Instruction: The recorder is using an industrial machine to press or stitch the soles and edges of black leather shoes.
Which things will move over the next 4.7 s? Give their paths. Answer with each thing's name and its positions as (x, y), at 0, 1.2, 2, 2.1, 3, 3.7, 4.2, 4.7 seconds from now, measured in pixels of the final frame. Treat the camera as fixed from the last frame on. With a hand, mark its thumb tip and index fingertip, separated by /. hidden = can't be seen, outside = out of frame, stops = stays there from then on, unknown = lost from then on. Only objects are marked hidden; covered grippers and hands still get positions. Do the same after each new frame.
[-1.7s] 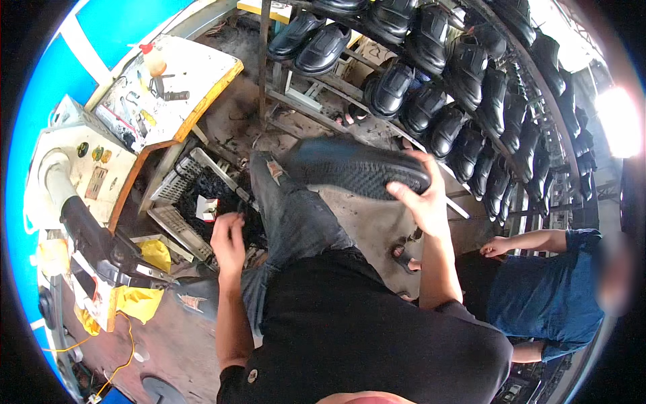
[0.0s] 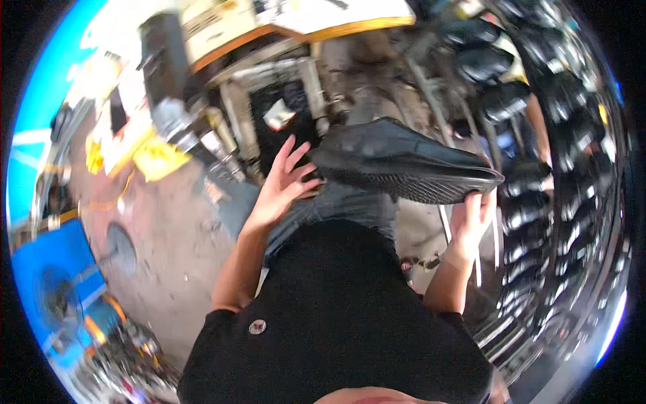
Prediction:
black leather shoe: (404, 162) (225, 173) (241, 180) (247, 179) (276, 150) (219, 176) (255, 168) (300, 157)
left hand: (300, 183)/(295, 141) (190, 229)/(166, 190) (261, 199)/(238, 169) (266, 201)/(241, 165) (224, 206)/(215, 174) (241, 212)/(194, 164) (269, 209)/(231, 161) (284, 206)/(248, 158)
right hand: (474, 194)/(479, 158) (310, 170)/(307, 117) (275, 198)/(261, 145) (287, 194)/(278, 131) (361, 166)/(348, 80) (272, 197)/(240, 136) (290, 193)/(289, 126) (362, 183)/(353, 137)

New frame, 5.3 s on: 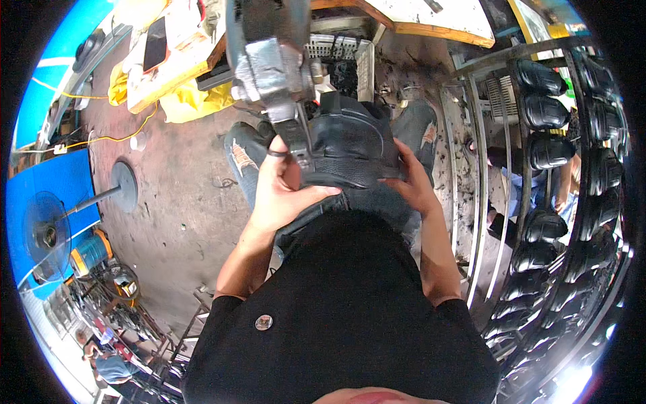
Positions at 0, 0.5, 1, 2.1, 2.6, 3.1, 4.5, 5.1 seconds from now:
black leather shoe: (348, 144) (356, 145) (366, 144) (553, 194) (550, 185) stops
black leather shoe: (545, 225) (545, 225) (545, 225) (545, 225) (547, 236) (548, 232) (333, 139) (294, 135)
left hand: (337, 194)/(313, 127) (333, 192)/(313, 135) (322, 186)/(303, 142) (334, 176)/(338, 152) (349, 186)/(355, 162) (359, 192)/(369, 168) (246, 186)/(230, 117) (275, 186)/(221, 130)
right hand: (381, 182)/(389, 139) (392, 183)/(396, 136) (432, 182)/(436, 129) (521, 200)/(542, 193) (537, 246)/(550, 251) (529, 247)/(546, 254) (414, 165)/(433, 112) (340, 165)/(353, 111)

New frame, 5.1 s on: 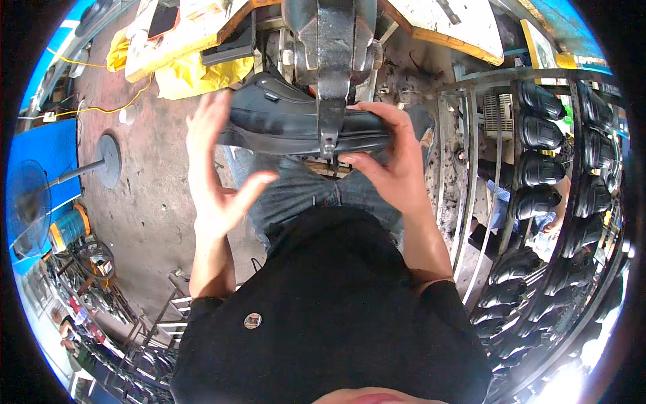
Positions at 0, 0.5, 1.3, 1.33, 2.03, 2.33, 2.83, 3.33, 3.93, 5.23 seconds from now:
black leather shoe: (301, 121) (317, 141) (371, 134) (377, 135) (379, 131) (306, 135) (320, 137) (332, 139) (371, 136) (528, 233)
left hand: (277, 171)/(228, 106) (314, 162)/(314, 118) (323, 167)/(320, 114) (324, 166)/(320, 113) (267, 154)/(275, 129) (209, 168)/(215, 145) (310, 175)/(312, 96) (323, 183)/(299, 118) (322, 181)/(312, 139) (330, 165)/(333, 148)
right hand: (345, 157)/(367, 105) (330, 160)/(349, 106) (408, 168)/(431, 108) (415, 167)/(440, 108) (451, 178)/(486, 81) (380, 182)/(420, 90) (337, 171)/(352, 89) (340, 178)/(357, 123) (442, 184)/(461, 123) (489, 271)/(507, 279)

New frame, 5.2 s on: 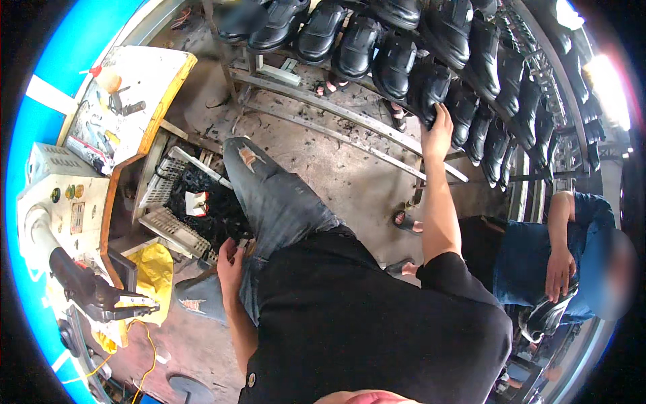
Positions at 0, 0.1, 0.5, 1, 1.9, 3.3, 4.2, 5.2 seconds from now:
black leather shoe: (431, 93) (440, 92) (378, 162) (210, 221) (157, 299) (193, 248) (161, 303) (198, 243)
left hand: (240, 250)/(230, 239) (243, 248)/(233, 236) (252, 242)/(238, 218) (208, 292)/(164, 268) (169, 342)/(146, 332) (192, 297)/(167, 274) (179, 331)/(149, 344) (213, 293)/(172, 279)
right hand: (422, 123)/(439, 105) (440, 117)/(459, 110) (411, 177)/(424, 139) (282, 152)/(263, 121) (203, 253)/(175, 225) (251, 215)/(208, 174) (197, 289)/(147, 266) (260, 212)/(221, 189)

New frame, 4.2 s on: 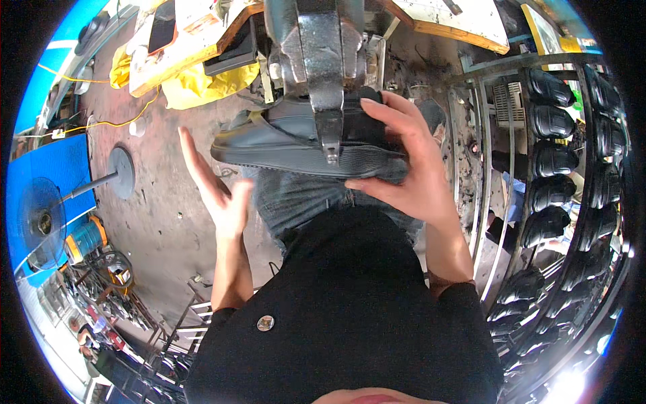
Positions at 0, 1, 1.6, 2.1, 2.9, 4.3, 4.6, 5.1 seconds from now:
black leather shoe: (308, 141) (383, 145) (374, 137) (402, 139) (343, 138) (496, 270) (529, 293) (536, 260)
left hand: (254, 173)/(191, 134) (342, 194)/(317, 126) (339, 182)/(315, 116) (339, 185)/(316, 127) (238, 163)/(248, 134) (451, 239)/(470, 230) (384, 193)/(391, 186) (373, 191)/(376, 179)
right hand: (357, 184)/(367, 106) (425, 190)/(437, 145) (406, 183)/(416, 138) (468, 189)/(486, 134) (401, 173)/(417, 114) (463, 288)/(491, 282) (495, 306)/(512, 310) (504, 299)/(518, 304)

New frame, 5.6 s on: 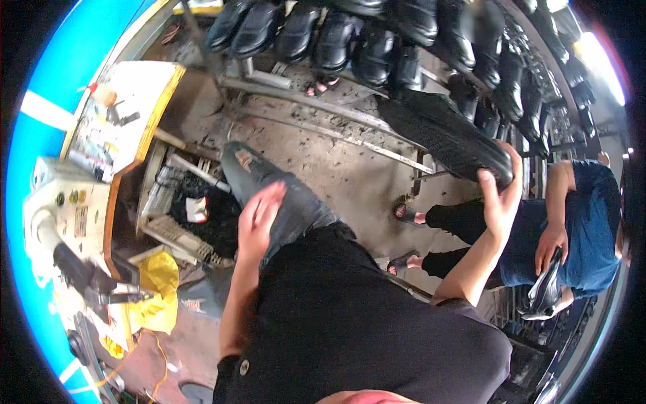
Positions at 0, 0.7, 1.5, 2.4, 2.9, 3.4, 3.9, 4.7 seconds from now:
black leather shoe: (444, 136) (345, 181) (220, 229) (189, 248) (182, 257) (198, 228) (184, 230) (163, 279)
left hand: (277, 206)/(275, 186) (278, 194)/(290, 159) (207, 285)/(175, 262) (214, 276)/(175, 277) (210, 280)/(167, 284) (207, 274)/(160, 266) (191, 288)/(161, 282) (176, 318)/(159, 322)
right hand: (482, 170)/(499, 144) (398, 176)/(374, 161) (274, 178)/(261, 150) (202, 223)/(201, 209) (197, 260)/(193, 257) (246, 180)/(228, 145) (226, 183)/(197, 136) (184, 262)/(155, 240)

